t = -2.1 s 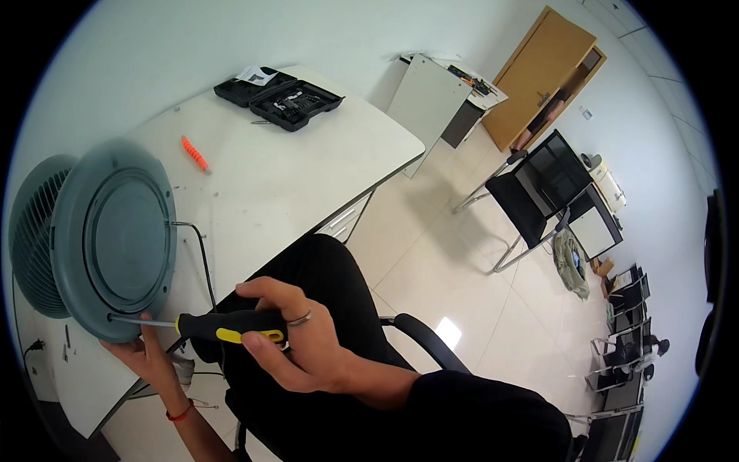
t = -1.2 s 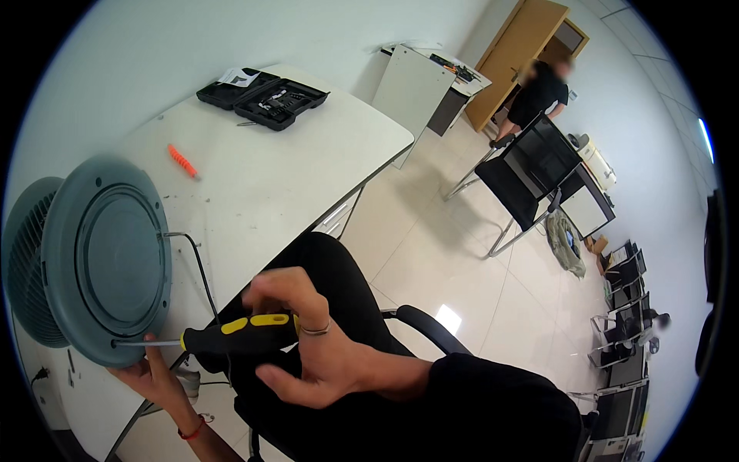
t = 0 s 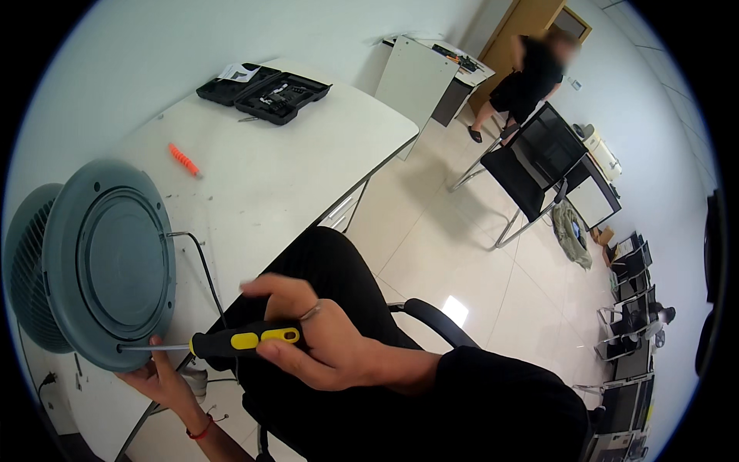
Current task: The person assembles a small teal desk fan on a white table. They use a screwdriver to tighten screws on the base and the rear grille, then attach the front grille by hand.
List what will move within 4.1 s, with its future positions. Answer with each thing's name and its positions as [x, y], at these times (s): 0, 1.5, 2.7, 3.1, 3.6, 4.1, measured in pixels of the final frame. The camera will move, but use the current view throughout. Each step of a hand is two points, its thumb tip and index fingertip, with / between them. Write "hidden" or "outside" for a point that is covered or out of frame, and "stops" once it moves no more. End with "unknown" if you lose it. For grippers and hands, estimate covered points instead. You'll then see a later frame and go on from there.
teal desk fan: [89, 266] [90, 265] [95, 298] [103, 327] stops
black and yellow screwdriver: [212, 345] [216, 343] [206, 375] [215, 384] [218, 383] [217, 377]
left hand: [148, 339]/[112, 339] [123, 348]/[108, 346] [130, 340]/[107, 341] [121, 338]/[99, 341] [123, 340]/[102, 338] [117, 346]/[95, 341]
right hand: [262, 351]/[251, 267] [264, 354]/[252, 281] [283, 423]/[271, 355] [303, 435]/[284, 400] [317, 430]/[282, 379] [326, 427]/[287, 365]

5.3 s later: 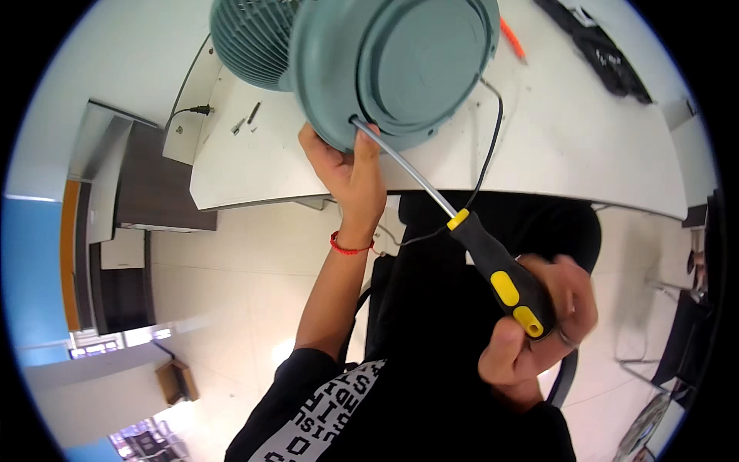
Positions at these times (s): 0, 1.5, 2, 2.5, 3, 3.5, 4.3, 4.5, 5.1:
teal desk fan: [352, 60] [357, 39] [352, 39] [353, 40] [351, 40] [357, 43] [355, 43] [357, 43] [358, 29]
black and yellow screwdriver: [464, 226] [497, 211] [505, 205] [495, 212] [500, 210] [518, 204] [538, 215] [540, 216] [590, 113]
left hand: [363, 124]/[321, 111] [397, 131]/[357, 109] [396, 135]/[353, 112] [399, 136]/[359, 112] [401, 135]/[358, 111] [426, 133]/[368, 85] [432, 131]/[374, 89] [430, 133]/[372, 90] [416, 91]/[347, 29]
right hand: [485, 316]/[559, 263] [531, 285]/[623, 227] [537, 279]/[615, 215] [544, 287]/[619, 220] [551, 282]/[588, 226] [551, 270]/[592, 225] [586, 277]/[602, 235] [589, 276]/[598, 238] [580, 169]/[564, 143]

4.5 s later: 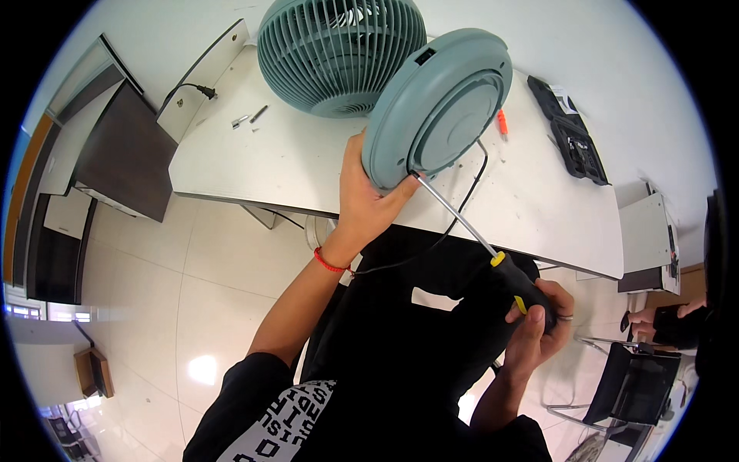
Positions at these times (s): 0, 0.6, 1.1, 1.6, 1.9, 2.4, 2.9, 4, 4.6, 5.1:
teal desk fan: [387, 87] [403, 78] [385, 73] [368, 57] [385, 53] [405, 44] [398, 34] [411, 22] [378, 30] [346, 40]
black and yellow screwdriver: [499, 260] [551, 189] [529, 84] [508, 60] [511, 65] [509, 96] [500, 101] [484, 93] [453, 75] [445, 89]
left hand: [420, 180]/[383, 130] [428, 144]/[392, 74] [409, 164]/[369, 98] [397, 159]/[394, 81] [392, 167]/[420, 116] [358, 139]/[394, 103] [319, 119]/[326, 59] [318, 62]/[317, 55] [289, 57]/[290, 46] [283, 74]/[287, 63]
right hand: [536, 306]/[543, 281] [534, 230]/[524, 208] [523, 75]/[517, 97] [492, 45]/[475, 71] [499, 81]/[488, 86] [481, 95]/[481, 97] [467, 95]/[462, 97] [466, 82]/[474, 91] [439, 94]/[427, 92] [424, 118]/[420, 115]

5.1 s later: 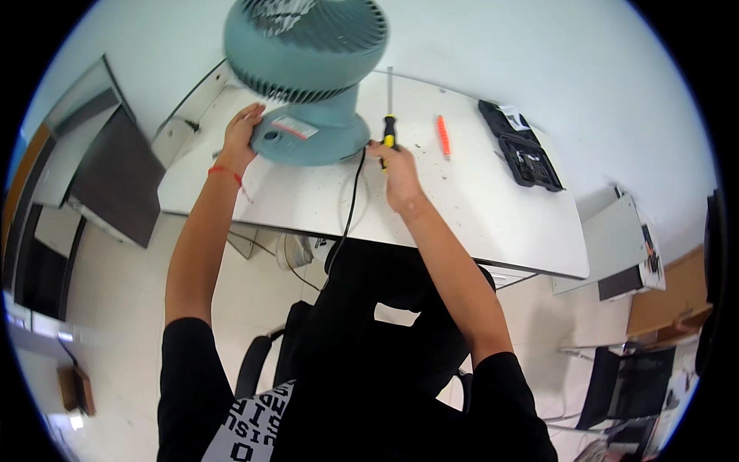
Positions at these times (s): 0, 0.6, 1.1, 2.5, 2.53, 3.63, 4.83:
teal desk fan: [308, 83] [264, 98] [294, 89] [343, 89] [341, 90] stops
black and yellow screwdriver: [389, 120] [343, 145] [442, 151] [327, 298] [337, 291] [409, 174] [406, 151]
left hand: [257, 113]/[261, 103] [264, 130]/[261, 127] [289, 133]/[292, 116] [329, 176]/[329, 126] [333, 176]/[328, 125] [270, 129]/[275, 113] [357, 2]/outside
right hand: [370, 147]/[370, 146] [338, 189]/[348, 179] [424, 189]/[429, 187] [323, 318]/[322, 303] [333, 315]/[332, 300] [415, 207]/[430, 188] [413, 183]/[425, 169]

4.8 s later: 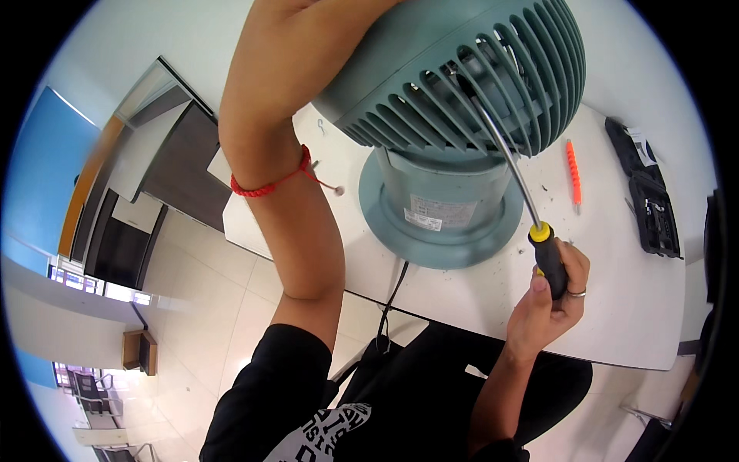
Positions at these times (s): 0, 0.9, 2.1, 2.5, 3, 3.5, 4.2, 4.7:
right hand: [535, 275]/[554, 246] [538, 273]/[561, 245] [583, 285]/[573, 233] [583, 286]/[577, 240] [578, 294]/[575, 239] [582, 297]/[582, 239] [581, 287]/[575, 241] [585, 299]/[572, 250]

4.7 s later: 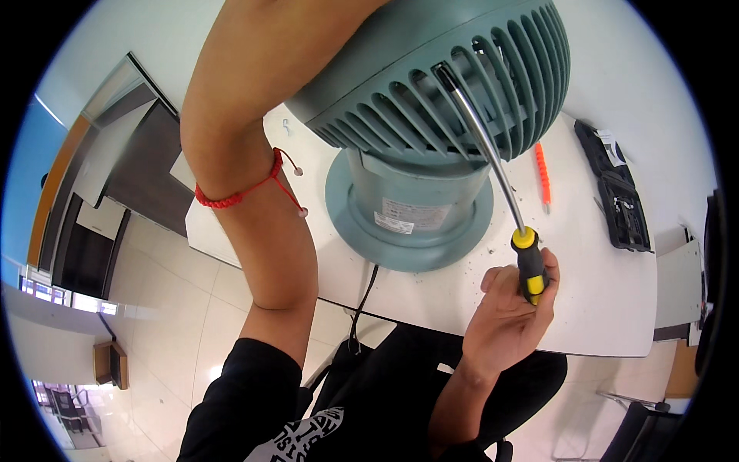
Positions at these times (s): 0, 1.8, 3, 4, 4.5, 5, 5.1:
black and yellow screwdriver: [518, 221] [453, 198] [510, 232] [494, 228] stops
right hand: [561, 296]/[546, 250] [524, 264]/[520, 231] [534, 303]/[543, 270] [523, 296]/[521, 260] [523, 293]/[531, 255] [512, 292]/[532, 256] [513, 290]/[533, 255]

